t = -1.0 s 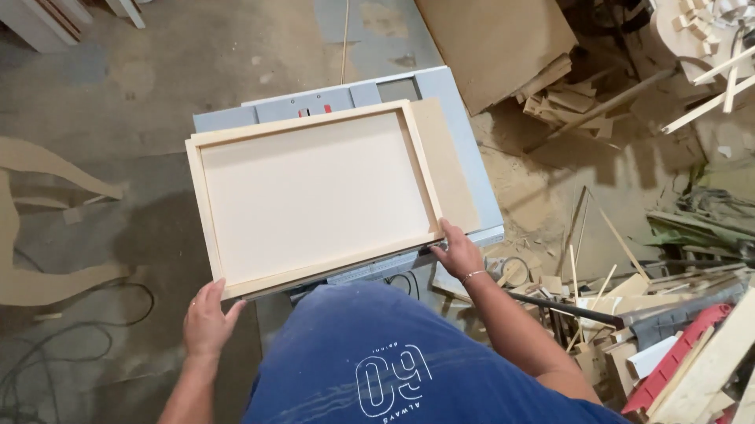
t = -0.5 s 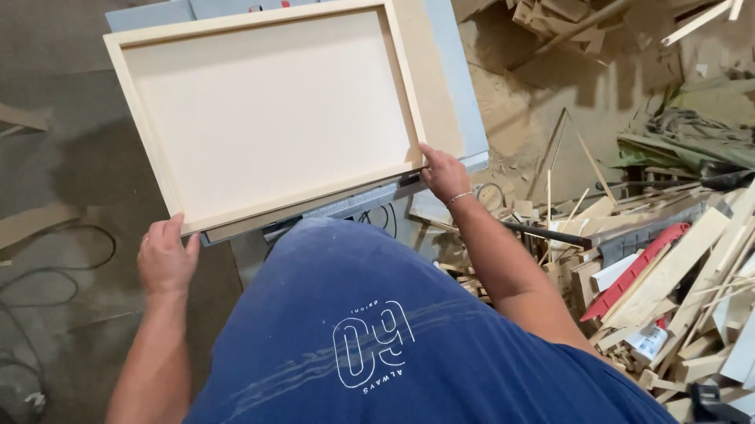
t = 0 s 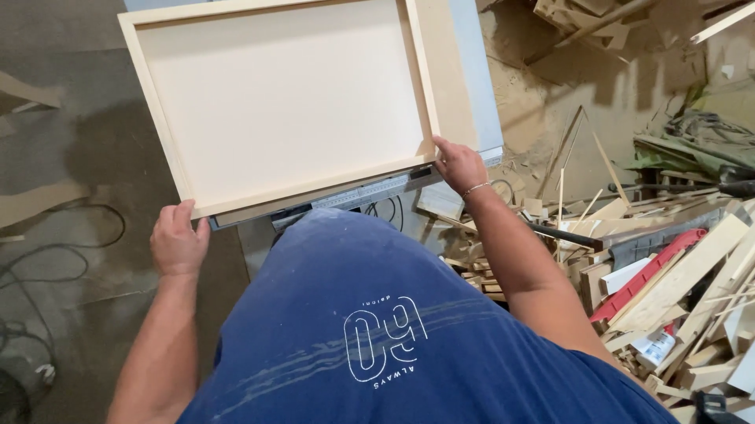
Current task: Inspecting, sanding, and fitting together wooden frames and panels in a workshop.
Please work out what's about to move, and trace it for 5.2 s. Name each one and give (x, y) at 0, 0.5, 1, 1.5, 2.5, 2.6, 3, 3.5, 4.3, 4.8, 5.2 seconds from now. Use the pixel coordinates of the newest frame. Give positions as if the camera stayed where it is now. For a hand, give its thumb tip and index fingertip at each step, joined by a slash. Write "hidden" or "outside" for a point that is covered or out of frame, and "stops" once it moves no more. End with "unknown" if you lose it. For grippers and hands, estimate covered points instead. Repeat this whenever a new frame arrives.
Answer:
light wooden frame with pale panel: (287, 104) (285, 105) (284, 98) (298, 107) (291, 115) (291, 116) (286, 116) (284, 123) (310, 139) stops
left hand: (202, 223)/(192, 204) (186, 208)/(182, 204) (111, 192)/(107, 176) (58, 166)/(83, 187) (64, 182)/(88, 185) (82, 193)/(81, 174) (87, 205)/(88, 180) (93, 194)/(91, 182) (185, 244)/(183, 234) (218, 239)/(197, 227) (275, 239)/(270, 226)
right hand: (437, 164)/(433, 140) (434, 147)/(434, 148) (470, 124)/(479, 131) (527, 100)/(528, 120) (526, 103)/(530, 138) (526, 104)/(530, 139) (523, 114)/(523, 132) (520, 122)/(512, 133) (471, 181)/(469, 177) (451, 184)/(456, 177) (405, 210)/(404, 198)

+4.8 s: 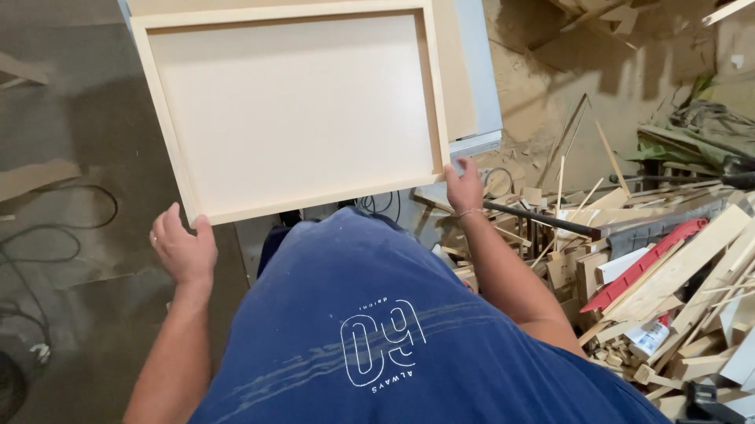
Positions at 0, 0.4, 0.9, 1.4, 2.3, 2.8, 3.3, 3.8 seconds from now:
left hand: (204, 219)/(182, 206) (264, 221)/(258, 207) (263, 217)/(258, 213) (263, 221)/(259, 211) (205, 219)/(192, 211) (214, 235)/(187, 219) (209, 230)/(194, 223) (210, 232)/(190, 225)
right hand: (446, 168)/(452, 161) (398, 194)/(397, 181) (398, 193)/(404, 190) (399, 191)/(400, 181) (440, 175)/(445, 174) (442, 197)/(450, 169) (446, 182)/(454, 178) (433, 190)/(451, 181)

